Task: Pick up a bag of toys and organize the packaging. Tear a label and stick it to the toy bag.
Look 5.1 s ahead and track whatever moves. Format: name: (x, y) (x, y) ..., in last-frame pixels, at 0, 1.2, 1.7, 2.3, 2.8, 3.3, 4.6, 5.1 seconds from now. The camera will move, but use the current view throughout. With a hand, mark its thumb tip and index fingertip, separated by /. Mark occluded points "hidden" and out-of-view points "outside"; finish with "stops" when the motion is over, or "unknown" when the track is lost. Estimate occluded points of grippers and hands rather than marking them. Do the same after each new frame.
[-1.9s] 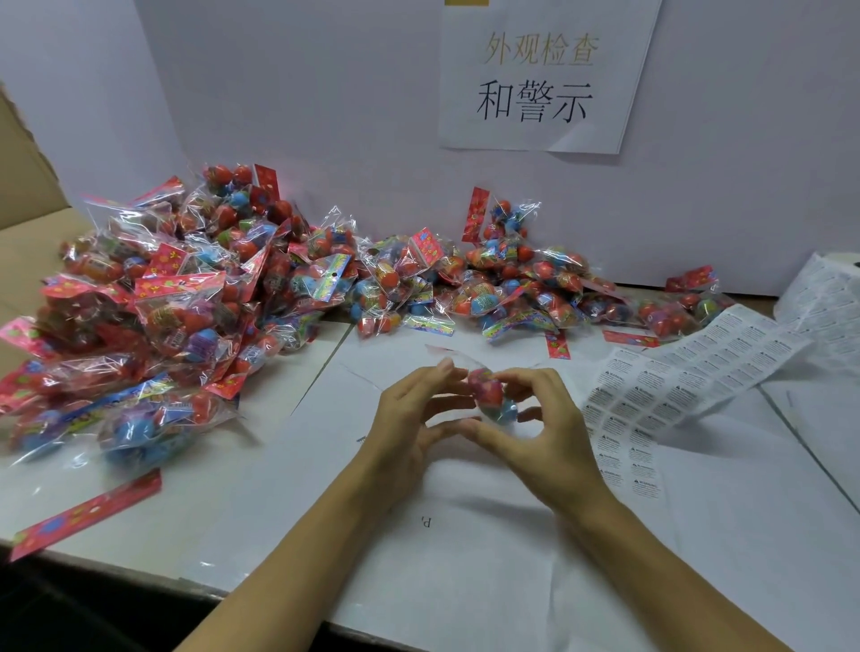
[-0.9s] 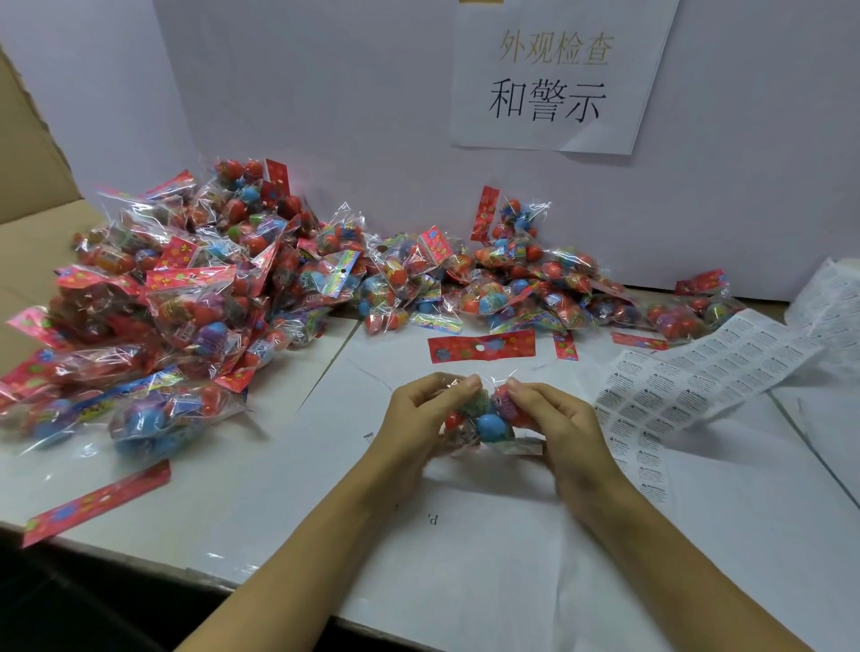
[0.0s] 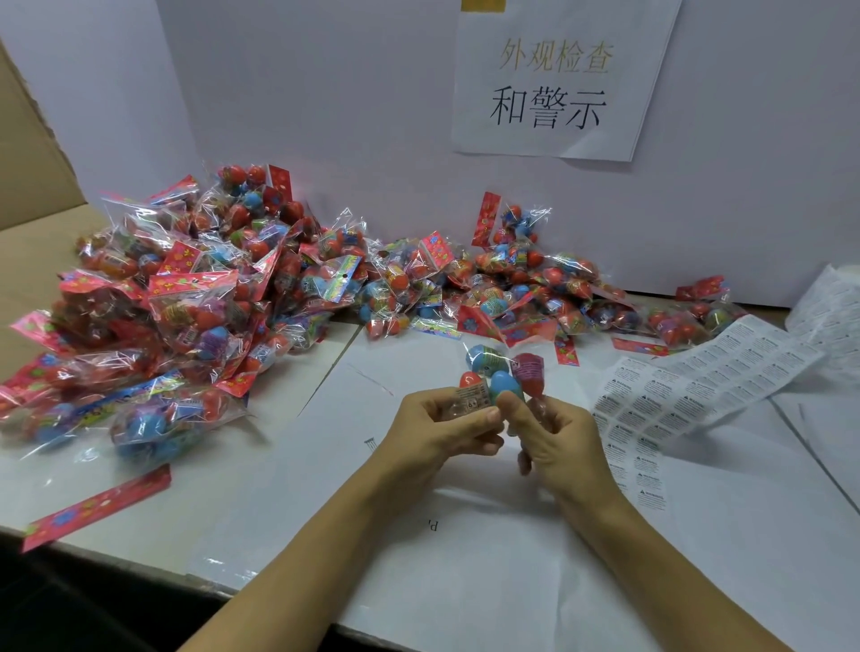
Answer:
clear toy bag with red header: (500, 370) (506, 358) (508, 364) (479, 414) (493, 427) (433, 392) stops
long white label strip: (656, 398) (656, 398) (656, 398) (656, 398) (656, 398) (656, 398) (551, 395) (535, 386)
left hand: (501, 411)/(504, 407) (469, 369)/(497, 366) (467, 367)/(499, 368) (474, 385)/(481, 393) (485, 402)/(485, 393) (483, 406)/(475, 371) (516, 483)/(538, 439) (527, 440)/(482, 377)
right hand: (505, 393)/(505, 429) (552, 369)/(497, 417) (556, 369)/(508, 426) (498, 392)/(486, 418) (496, 404)/(490, 419) (543, 367)/(547, 357) (532, 439)/(555, 390) (554, 390)/(551, 365)

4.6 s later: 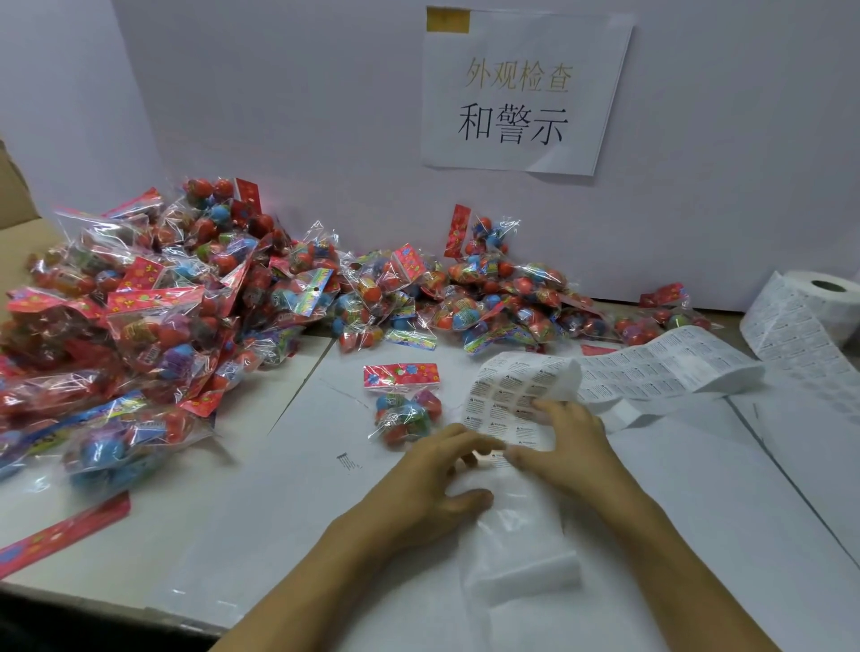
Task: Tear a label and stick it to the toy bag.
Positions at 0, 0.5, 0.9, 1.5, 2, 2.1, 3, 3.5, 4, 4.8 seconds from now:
long white label strip: (521, 403) (505, 395) (502, 394) (488, 396) stops
left hand: (489, 492)/(510, 448) (499, 450)/(454, 389) (483, 450)/(497, 431) (484, 444)/(497, 429) (483, 451)/(501, 444) (482, 452)/(501, 441) (477, 466)/(495, 456) (485, 455)/(500, 452) (474, 453)/(485, 444) (480, 445)/(494, 442)
right hand: (506, 447)/(527, 398) (525, 399)/(522, 374) (527, 385)/(557, 367) (481, 440)/(483, 428) (482, 446)/(486, 452) (485, 444)/(489, 454) (482, 458)/(487, 453) (489, 454)/(491, 456) (486, 454)/(487, 450) (490, 452)/(484, 441)

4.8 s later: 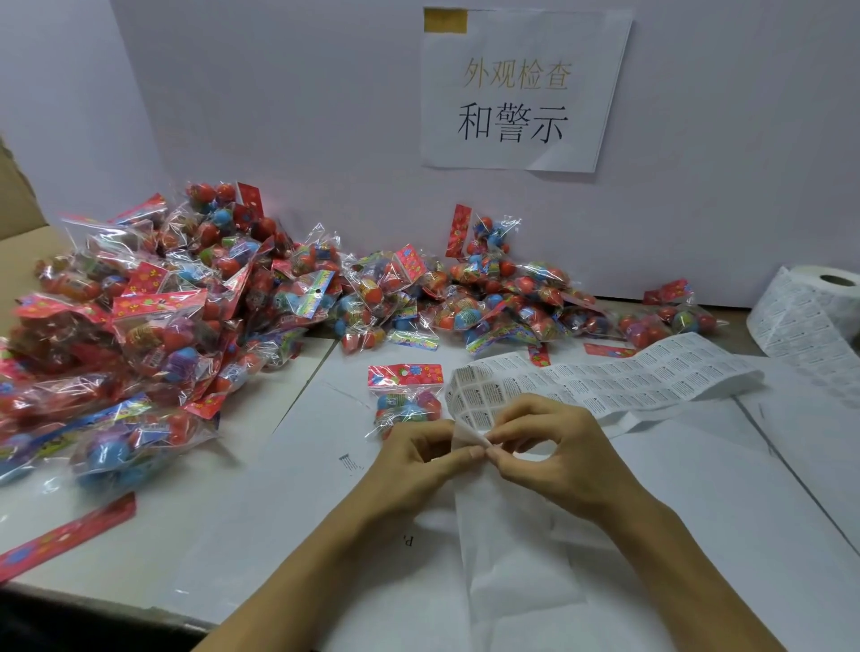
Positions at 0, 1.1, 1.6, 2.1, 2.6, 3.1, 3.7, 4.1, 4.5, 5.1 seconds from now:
clear toy bag with red header: (406, 403) (406, 403) (406, 403) (406, 403) (406, 403) (406, 403) (406, 403) (406, 403) (403, 403) (423, 368)
long white label strip: (486, 394) (491, 390) (499, 391) (541, 381) stops
small white printed label: hidden hidden (490, 447) (521, 390) (476, 420) (486, 408) (471, 412) (470, 415) (503, 381) (470, 402)
left hand: (480, 445)/(495, 442) (481, 442)/(489, 440) (481, 452)/(491, 445) (482, 427)/(433, 394) (469, 413)/(480, 410) (478, 420)/(465, 399) (461, 408)/(470, 414) (462, 409)/(468, 418) (405, 398)/(373, 411) (430, 382)/(393, 321)
right hand: (491, 452)/(484, 441) (488, 450)/(489, 442) (494, 452)/(494, 450) (525, 397)/(526, 402) (477, 432)/(475, 426) (490, 412)/(488, 416) (470, 426)/(461, 416) (471, 419)/(470, 422) (513, 390)/(502, 388) (485, 408)/(472, 407)

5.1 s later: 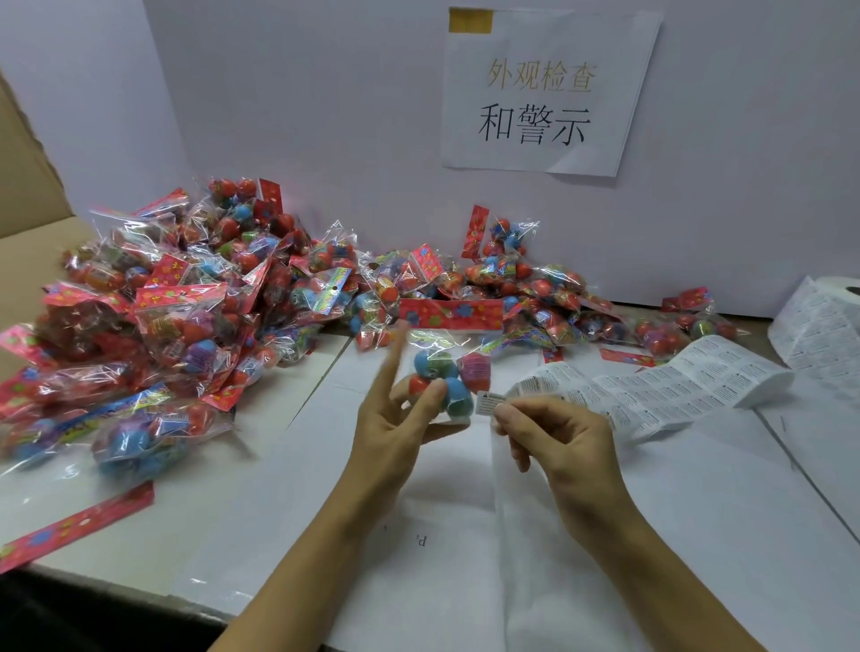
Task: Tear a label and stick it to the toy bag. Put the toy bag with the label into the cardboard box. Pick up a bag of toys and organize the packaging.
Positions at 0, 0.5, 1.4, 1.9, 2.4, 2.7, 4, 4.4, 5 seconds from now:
clear toy bag with red header: (450, 367) (459, 373) (437, 363) (458, 377) (452, 379) (470, 359) hidden hidden hidden
small white printed label: (489, 403) (480, 413) (466, 403) (477, 417) (483, 417) (503, 401) hidden hidden hidden
left hand: (448, 382)/(412, 320) (459, 409)/(450, 346) (456, 397)/(436, 338) (469, 402)/(457, 355) (472, 402)/(459, 349) (463, 399)/(438, 333) unknown
right hand: (504, 410)/(491, 409) (492, 417)/(488, 409) (518, 393)/(523, 397) (493, 404)/(482, 412) (515, 399)/(494, 424) (523, 391)/(511, 386) outside (476, 411)/(469, 414) (459, 435)/(452, 441)

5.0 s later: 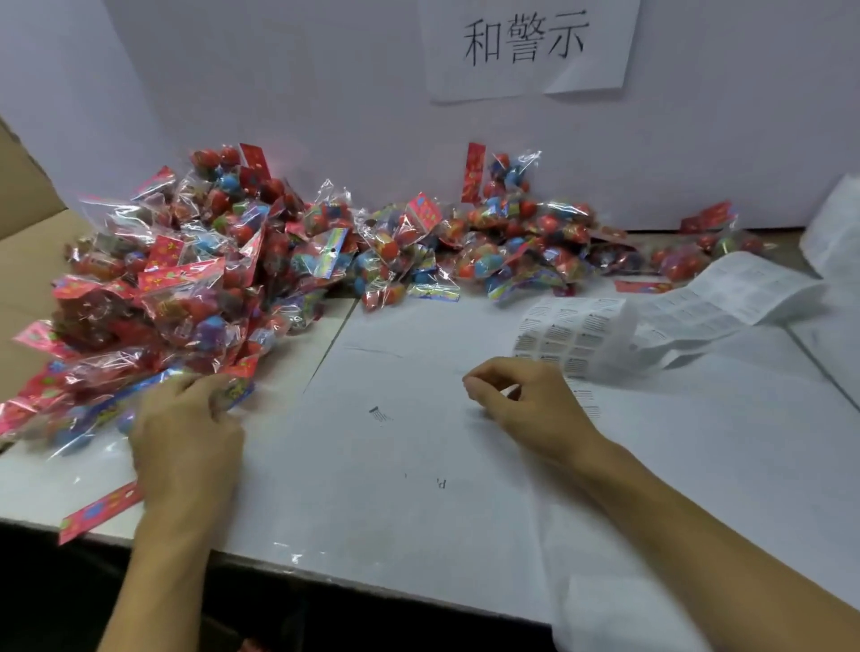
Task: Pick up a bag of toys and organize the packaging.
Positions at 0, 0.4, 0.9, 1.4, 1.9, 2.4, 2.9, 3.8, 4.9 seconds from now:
clear toy bag with blue header: (181, 401) (461, 328) (465, 370) (481, 391) (470, 373) (451, 333) (458, 333) (517, 339) (455, 301)
left hand: (220, 422)/(221, 381) (425, 295)/(443, 281) (470, 339)/(468, 332) (486, 355)/(495, 361) (455, 330)/(480, 345) (487, 360)/(492, 351) (495, 373)/(496, 354) (528, 423)/(521, 337) (475, 342)/(502, 362)
right hand: (469, 383)/(462, 389) (481, 349)/(472, 345) (490, 345)/(479, 352) (495, 351)/(495, 372) (507, 332)/(499, 346) (480, 363)/(483, 370) (490, 361)/(489, 382) (516, 346)/(485, 340) (488, 338)/(479, 359)

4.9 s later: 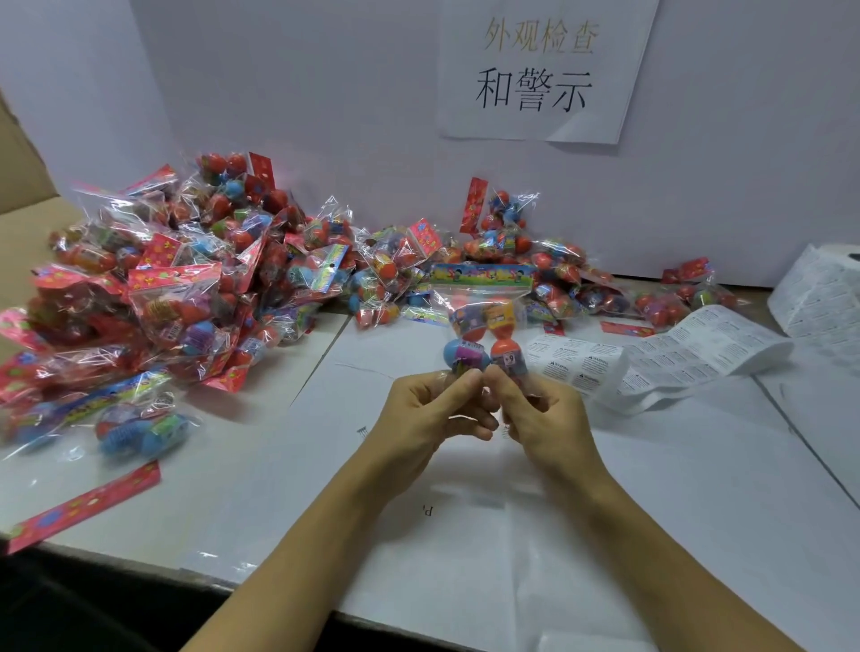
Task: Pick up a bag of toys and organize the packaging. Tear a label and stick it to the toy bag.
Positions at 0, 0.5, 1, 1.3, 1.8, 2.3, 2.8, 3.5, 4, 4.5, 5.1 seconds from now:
long white label strip: (578, 364) (578, 364) (578, 364) (578, 364) (578, 364) (578, 364) (546, 384) (540, 367) (542, 367) (552, 353) (552, 353)
clear toy bag with blue header: (484, 331) (480, 324) (490, 312) (520, 350) (488, 421) (412, 392) (412, 392) (412, 392) (412, 392) (412, 392) (407, 386)
small white printed label: hidden hidden hidden hidden hidden hidden hidden (489, 401) (493, 408) (502, 380) (517, 356)
left hand: (475, 369)/(498, 390) (460, 358)/(478, 365) (450, 354)/(483, 347) (491, 386)/(507, 398) (472, 381)/(480, 391) (417, 357)/(360, 317) (523, 452)/(484, 439) (490, 404)/(498, 429) (488, 420)/(487, 443) (497, 390)/(499, 394) (428, 348)/(403, 358)
right hand: (490, 366)/(478, 386) (504, 358)/(491, 381) (557, 337)/(512, 372) (547, 330)/(523, 336) (491, 375)/(485, 392) (587, 328)/(574, 348) (560, 369)/(606, 336) (493, 406)/(492, 403) (498, 410)/(498, 418) (517, 373)/(515, 382) (526, 357)/(524, 359)

